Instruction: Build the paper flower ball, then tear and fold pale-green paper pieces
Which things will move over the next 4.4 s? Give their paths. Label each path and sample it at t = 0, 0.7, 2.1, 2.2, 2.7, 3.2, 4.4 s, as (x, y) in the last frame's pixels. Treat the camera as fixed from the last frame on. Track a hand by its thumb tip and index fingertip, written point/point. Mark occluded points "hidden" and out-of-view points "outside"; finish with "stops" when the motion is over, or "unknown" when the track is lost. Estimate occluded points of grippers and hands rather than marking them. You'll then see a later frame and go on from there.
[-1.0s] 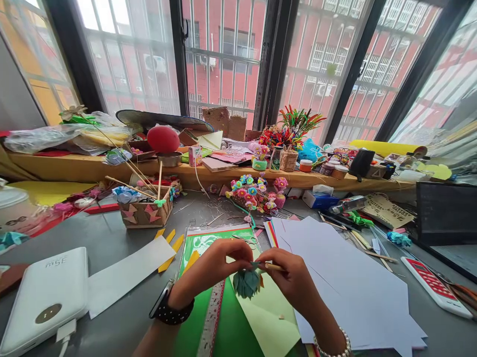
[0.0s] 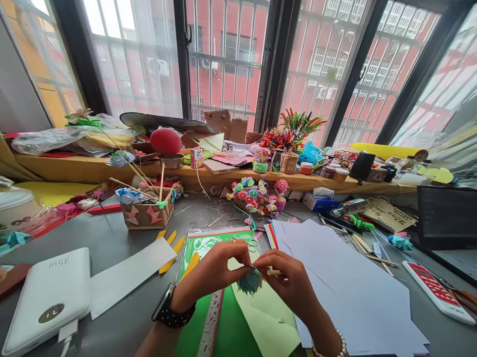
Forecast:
teal and orange paper flower ball: (250, 279) (254, 276) (256, 277) (256, 278) (256, 277) (255, 274) (258, 269)
wooden skewer: (274, 272) (281, 271) (282, 269) (283, 270) (284, 271) stops
left hand: (251, 269)/(249, 270) (252, 262)/(252, 268) (257, 256)/(256, 257) (257, 256)/(257, 257) (259, 256)/(258, 257) (258, 253)/(258, 257) (256, 253)/(260, 255)
right hand: (264, 272)/(254, 270) (267, 268)/(258, 265) (267, 262)/(261, 255) (266, 261)/(260, 256) (267, 264)/(261, 257) (266, 261)/(262, 257) (270, 259)/(266, 259)

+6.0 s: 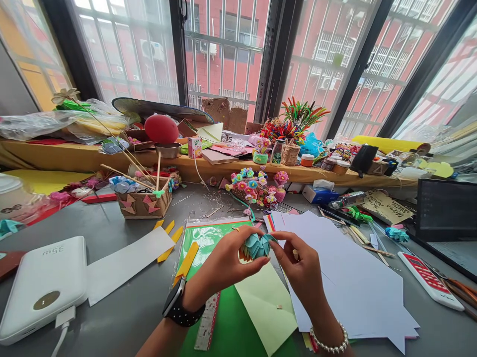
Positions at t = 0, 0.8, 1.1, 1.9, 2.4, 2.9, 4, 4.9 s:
wooden skewer: (294, 252) (291, 254) (286, 257) (283, 259) (286, 260) (292, 259) (294, 259) (296, 262)
left hand: (266, 259)/(266, 238) (267, 259)/(266, 239) (269, 262)/(265, 239) (269, 260)/(267, 242) (261, 255)/(263, 242) (266, 259)/(267, 241) (269, 247)/(268, 233) (260, 236)/(258, 232)

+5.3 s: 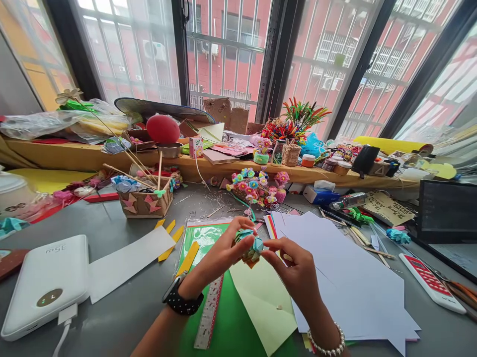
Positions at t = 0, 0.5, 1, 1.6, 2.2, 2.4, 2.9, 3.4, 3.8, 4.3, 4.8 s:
teal and orange paper flower ball: (249, 246) (249, 239) (253, 238) (255, 251) (256, 244) (258, 246) (260, 246) (262, 245) (260, 249) stops
wooden skewer: (285, 257) (290, 261) (291, 264) (290, 265) (291, 261) (290, 263) (292, 263) (294, 262) (295, 264) stops
left hand: (254, 235)/(254, 228) (256, 259)/(257, 222) (258, 265)/(256, 220) (256, 277)/(265, 233) (257, 266)/(261, 224) (258, 265)/(263, 227) (256, 266)/(263, 225) (257, 272)/(262, 223) (254, 271)/(260, 227) (250, 266)/(258, 229) (251, 270)/(259, 232)
right hand: (263, 253)/(262, 247) (268, 252)/(264, 257) (265, 256)/(267, 264) (260, 263)/(270, 268) (262, 259)/(273, 229) (260, 263)/(268, 229) (262, 262)/(267, 233) (264, 261)/(268, 232) (264, 266)/(267, 237) (268, 261)/(266, 236) (273, 260)/(266, 237)

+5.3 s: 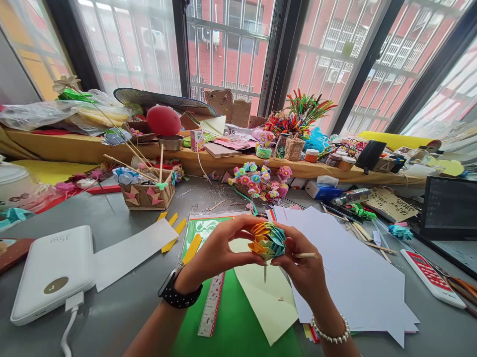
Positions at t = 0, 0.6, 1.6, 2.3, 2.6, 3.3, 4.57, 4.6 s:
teal and orange paper flower ball: (268, 241) (268, 244) (269, 245) (269, 246) (266, 249) (240, 209) (256, 231) (256, 231)
wooden skewer: (303, 255) (306, 258) (305, 256) (305, 254) (303, 256) (286, 236) (268, 244) (268, 244)
left hand: (264, 264)/(268, 223) (262, 263)/(265, 232) (262, 261)/(268, 230) (265, 267)/(273, 226) (262, 267)/(271, 234) (228, 204)/(246, 208) (249, 221)/(256, 227) (249, 222)/(257, 227)
right hand: (271, 254)/(273, 227) (275, 253)/(272, 230) (272, 256)/(275, 236) (268, 271)/(275, 230) (270, 260)/(272, 238) (275, 236)/(264, 240) (270, 246)/(267, 250) (270, 246)/(268, 251)

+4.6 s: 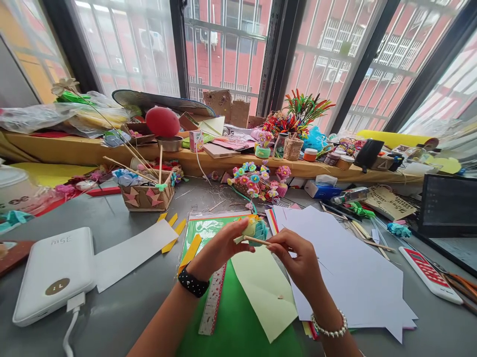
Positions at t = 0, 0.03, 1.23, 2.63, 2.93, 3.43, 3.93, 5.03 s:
wooden skewer: (267, 243) (267, 243) (265, 251) (300, 254) (299, 258) (295, 256) (296, 255) (285, 244)
left hand: (248, 221)/(255, 226) (248, 221)/(256, 226) (256, 221)/(260, 230) (259, 236)/(260, 239) (263, 239)/(263, 243) (264, 240)/(263, 245) (264, 241)/(264, 241) (256, 224)/(260, 224)
right hand: (269, 244)/(267, 249) (269, 244)/(267, 249) (264, 256)/(264, 246) (265, 240)/(265, 243) stops

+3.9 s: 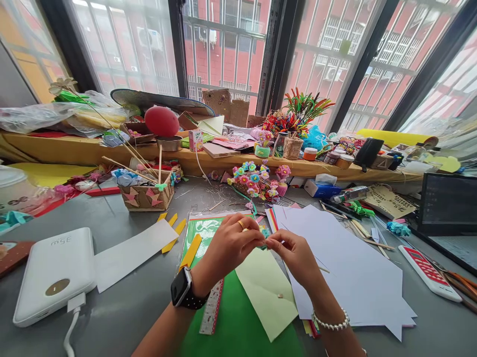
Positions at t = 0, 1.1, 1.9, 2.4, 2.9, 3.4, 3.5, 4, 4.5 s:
teal and orange paper flower ball: (262, 234) (256, 232) (261, 228) (262, 228) (262, 226) (264, 223) (264, 223) (258, 226) (254, 230)
wooden skewer: (297, 255) (286, 244) (299, 244) (304, 245) (302, 247) (298, 248) (299, 247) (290, 244) (284, 245)
left hand: (264, 241)/(265, 241) (257, 224)/(261, 224) (257, 229)/(259, 229) (257, 239)/(259, 241) (256, 234)/(260, 238) (260, 235)/(264, 239) (260, 235)/(264, 238) (251, 224)/(254, 213) (255, 223)/(263, 217)

